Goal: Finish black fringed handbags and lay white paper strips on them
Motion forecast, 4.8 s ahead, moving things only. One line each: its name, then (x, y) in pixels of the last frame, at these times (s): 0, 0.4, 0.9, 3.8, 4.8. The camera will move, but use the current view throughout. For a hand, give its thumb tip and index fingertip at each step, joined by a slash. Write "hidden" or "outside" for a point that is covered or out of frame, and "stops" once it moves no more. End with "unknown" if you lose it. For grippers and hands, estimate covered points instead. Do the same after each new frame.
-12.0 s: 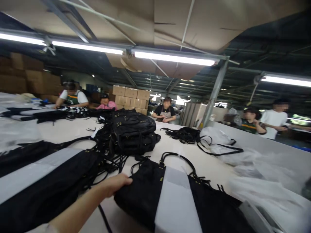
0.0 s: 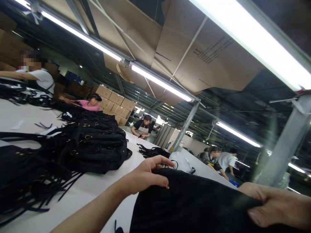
black fringed handbag: (197, 206) (204, 214) (224, 221) (210, 180) (129, 220)
left hand: (169, 186)/(173, 167) (170, 182)/(179, 175) (171, 190)/(175, 203) unknown
right hand: (256, 220)/(243, 228) (269, 231)/(247, 229) outside (223, 115)/(216, 135) outside

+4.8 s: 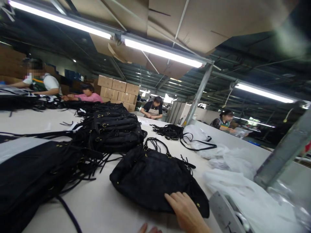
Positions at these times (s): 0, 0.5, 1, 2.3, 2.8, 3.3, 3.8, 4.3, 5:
black fringed handbag: (156, 180) (159, 184) (160, 189) (156, 190) (158, 183) (159, 167) (152, 171) (157, 167) (150, 165)
right hand: (176, 204)/(166, 194) outside/(164, 209) outside/(168, 215) outside/(161, 219) unknown

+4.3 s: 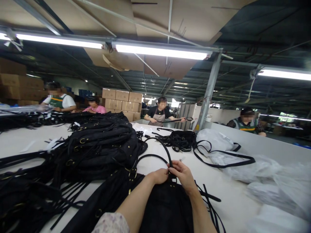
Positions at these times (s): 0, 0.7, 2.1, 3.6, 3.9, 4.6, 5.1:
black fringed handbag: (155, 208) (147, 200) outside (163, 213) (165, 220) (134, 197) (128, 194)
small white paper strip: hidden hidden hidden hidden hidden (152, 180) (146, 167)
left hand: (174, 177)/(173, 177) (145, 177)/(150, 177) (153, 152)/(152, 151) (152, 151)/(151, 150) (154, 152)/(152, 152) (149, 152)/(148, 153) (150, 151)/(153, 154)

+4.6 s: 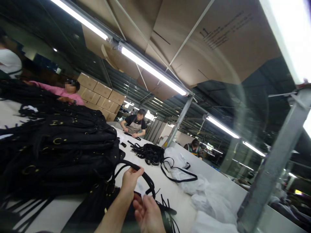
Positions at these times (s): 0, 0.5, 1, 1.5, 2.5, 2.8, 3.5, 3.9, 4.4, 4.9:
small white paper strip: (143, 195) (145, 184) (143, 173) (140, 173) (142, 161) (143, 159) (141, 166) (148, 168) (145, 170) (144, 167)
left hand: (144, 168)/(140, 168) (148, 168)/(146, 169) (137, 167)/(144, 174) (136, 166)/(143, 172) (134, 167)/(136, 159) (134, 167)/(140, 159) (139, 162)/(143, 166) (142, 168)/(145, 171) (142, 167)/(144, 170) (141, 167)/(142, 167)
right hand: (145, 193)/(142, 198) (143, 179)/(146, 188) (142, 164)/(145, 167) (141, 166)/(143, 164) (144, 153)/(144, 158) (144, 153)/(145, 157) (144, 161)/(142, 165) (151, 162)/(150, 167) (146, 170)/(148, 172) (144, 167)/(151, 170)

